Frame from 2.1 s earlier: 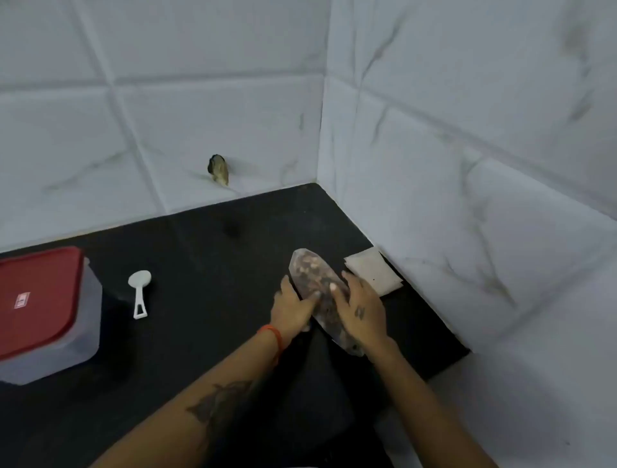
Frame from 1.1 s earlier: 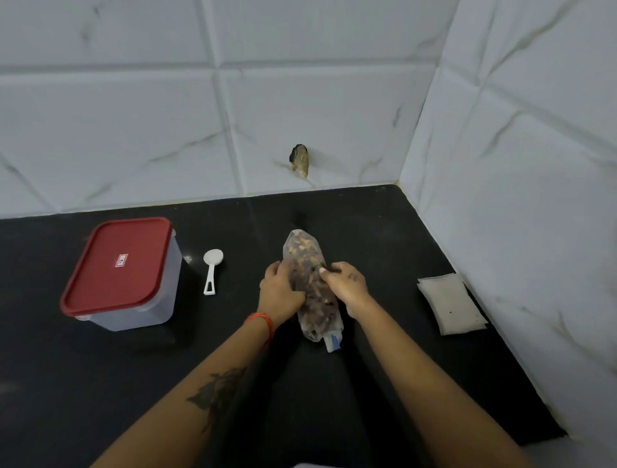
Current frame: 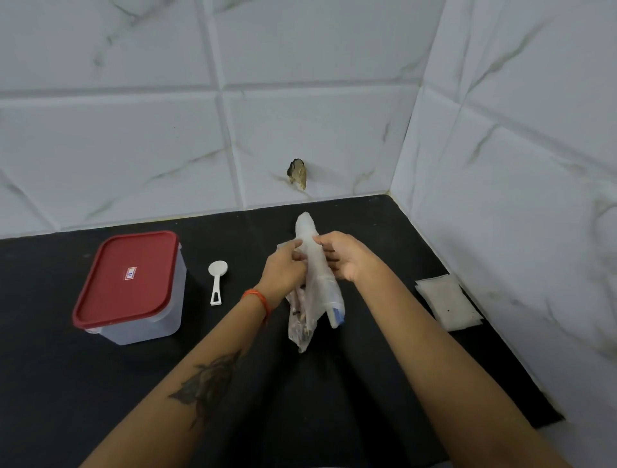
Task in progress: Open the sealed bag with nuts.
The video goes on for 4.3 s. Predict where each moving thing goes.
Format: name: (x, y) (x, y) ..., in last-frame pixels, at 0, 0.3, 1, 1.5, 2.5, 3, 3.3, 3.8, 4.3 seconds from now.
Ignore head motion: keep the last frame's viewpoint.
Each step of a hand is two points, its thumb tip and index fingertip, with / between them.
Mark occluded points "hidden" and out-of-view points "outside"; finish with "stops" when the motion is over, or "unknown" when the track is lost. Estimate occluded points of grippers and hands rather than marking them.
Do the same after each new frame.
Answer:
large clear zip bag of nuts: (310, 285) (307, 280) (283, 268) (282, 265) (288, 265) (285, 262) (282, 266) (285, 273) (288, 269)
left hand: (303, 263)/(301, 238) (298, 246)/(302, 231) (301, 202)/(298, 214) (281, 203)/(278, 197) (272, 191)/(279, 192) (281, 171)/(279, 190) (277, 193)/(269, 214) (259, 205)/(279, 223) (260, 247)/(274, 242)
right hand: (310, 242)/(312, 248) (305, 217)/(303, 227) (301, 188)/(295, 193) (300, 199)/(295, 198) (296, 177)/(292, 186) (288, 184)/(282, 188) (296, 192)/(309, 214) (303, 227)/(296, 232) (315, 246)/(304, 243)

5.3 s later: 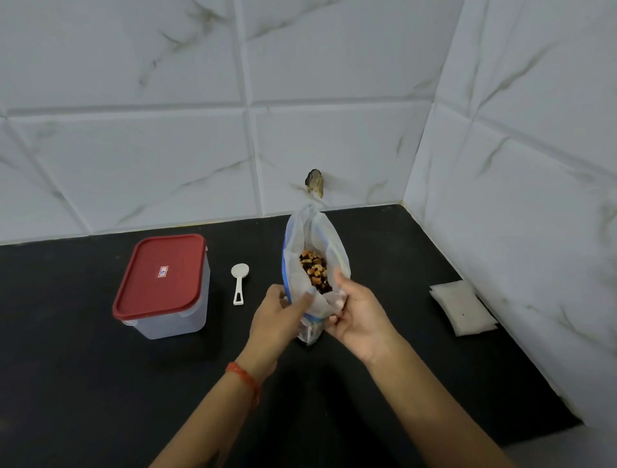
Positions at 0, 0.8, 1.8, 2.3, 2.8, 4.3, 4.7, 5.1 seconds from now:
left hand: (308, 286)/(301, 292) (299, 291)/(317, 294) (282, 252)/(281, 251) (291, 240)/(295, 238) (297, 225)/(305, 228) (294, 245)/(303, 247) (306, 265)/(300, 277) (294, 287)/(305, 284)
right hand: (330, 271)/(320, 280) (330, 304)/(316, 296) (338, 244)/(336, 241) (331, 241)/(328, 244) (320, 220)/(312, 223) (329, 244)/(324, 244) (320, 261)/(332, 277) (335, 277)/(327, 279)

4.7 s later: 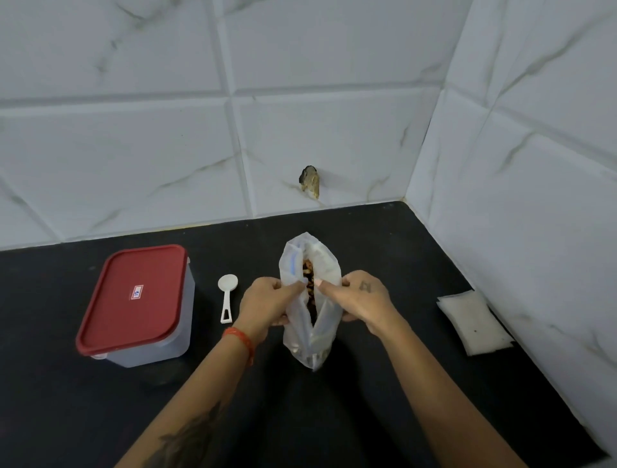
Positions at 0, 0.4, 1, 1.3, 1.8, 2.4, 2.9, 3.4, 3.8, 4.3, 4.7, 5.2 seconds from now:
large clear zip bag of nuts: (310, 299) (309, 303) (310, 302) (310, 302) (309, 301) (313, 297) (309, 299) (312, 301) (312, 303) (312, 314) stops
left hand: (301, 282)/(294, 294) (287, 307)/(300, 302) (295, 333)/(305, 315) (304, 340)/(304, 315) (305, 331)/(304, 319) (300, 322)/(313, 323) (312, 320)/(291, 309) (294, 339)/(299, 320) (297, 278)/(287, 276) (295, 266)/(290, 245) (294, 254)/(298, 262) (308, 258)/(302, 266)
right hand: (316, 279)/(330, 296) (334, 295)/(325, 297) (331, 330)/(329, 312) (326, 315)/(312, 321) (329, 311)/(327, 317) (331, 324)/(321, 318) (312, 317)/(325, 315) (335, 335)/(326, 317) (326, 280)/(333, 285) (334, 287)/(329, 288) (334, 258)/(335, 255) (323, 258)/(318, 258)

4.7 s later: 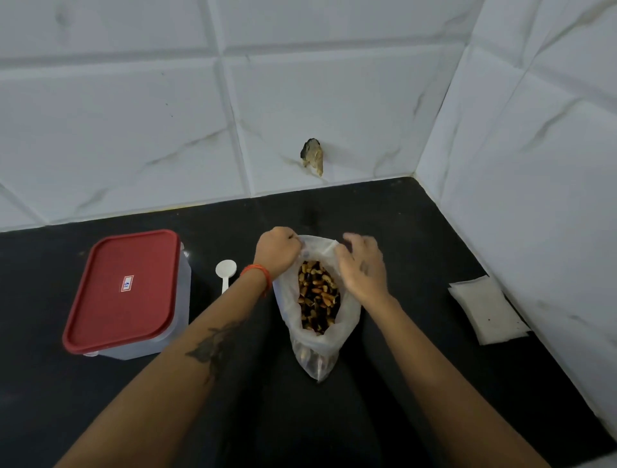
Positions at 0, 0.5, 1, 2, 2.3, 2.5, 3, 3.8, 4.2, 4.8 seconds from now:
left hand: (296, 239)/(300, 247) (312, 243)/(305, 252) (287, 250)/(282, 261) (289, 301)/(295, 290) (308, 319)/(304, 328) (303, 326)/(307, 320) (297, 351)/(291, 330) (314, 334)/(311, 334) (310, 347)/(302, 328) (302, 313)/(304, 320)
right hand: (340, 243)/(341, 239) (327, 242)/(322, 242) (333, 251)/(334, 262) (340, 294)/(332, 290) (318, 323)/(325, 330) (332, 325)/(328, 313) (323, 332)/(324, 333) (320, 324)/(325, 331) (334, 329)/(332, 325) (338, 312)/(339, 324)

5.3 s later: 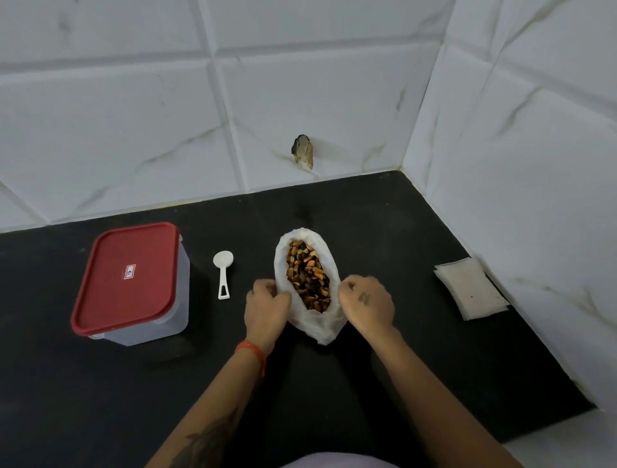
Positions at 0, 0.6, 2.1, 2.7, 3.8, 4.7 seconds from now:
large clear zip bag of nuts: (308, 283) (310, 290) (307, 285) (307, 285) (358, 292) (405, 293)
left hand: (284, 292)/(278, 284) (280, 273)/(286, 276) (279, 275)/(277, 275) (299, 333)/(287, 309) (347, 316)/(337, 285) (394, 306)/(372, 279)
right hand: (349, 280)/(343, 291) (338, 263)/(333, 260) (345, 268)/(339, 266) (339, 331)/(337, 308) (388, 301)/(385, 281) (445, 288)/(439, 272)

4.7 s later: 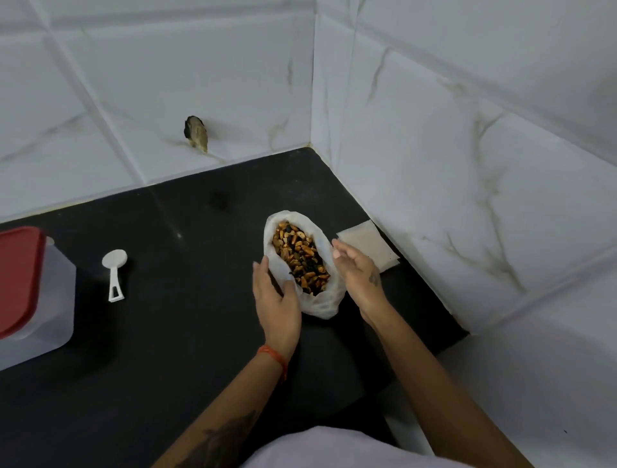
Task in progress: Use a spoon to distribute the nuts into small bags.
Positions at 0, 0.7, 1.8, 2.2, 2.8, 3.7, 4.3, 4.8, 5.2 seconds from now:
small clear zip pouch: (368, 246) (362, 242) (293, 235) (231, 293) (222, 307) stops
white plastic measuring spoon: (115, 272) (115, 272) (115, 272) (115, 272) (115, 272) (119, 267) (257, 249) (314, 288) (312, 301)
left hand: (290, 277)/(269, 255) (376, 261)/(351, 240) (283, 253)/(267, 220) (226, 310)/(214, 283) (187, 293)/(164, 266) (125, 282)/(131, 267) (260, 270)/(251, 233) (311, 300)/(310, 268) (277, 282)/(269, 257)
right hand: (335, 251)/(333, 238) (381, 255)/(383, 239) (311, 240)/(315, 218) (245, 296)/(249, 279) (204, 279)/(214, 259) (127, 280)/(128, 269) (262, 261)/(261, 253) (314, 296)/(316, 287) (286, 261)/(290, 251)

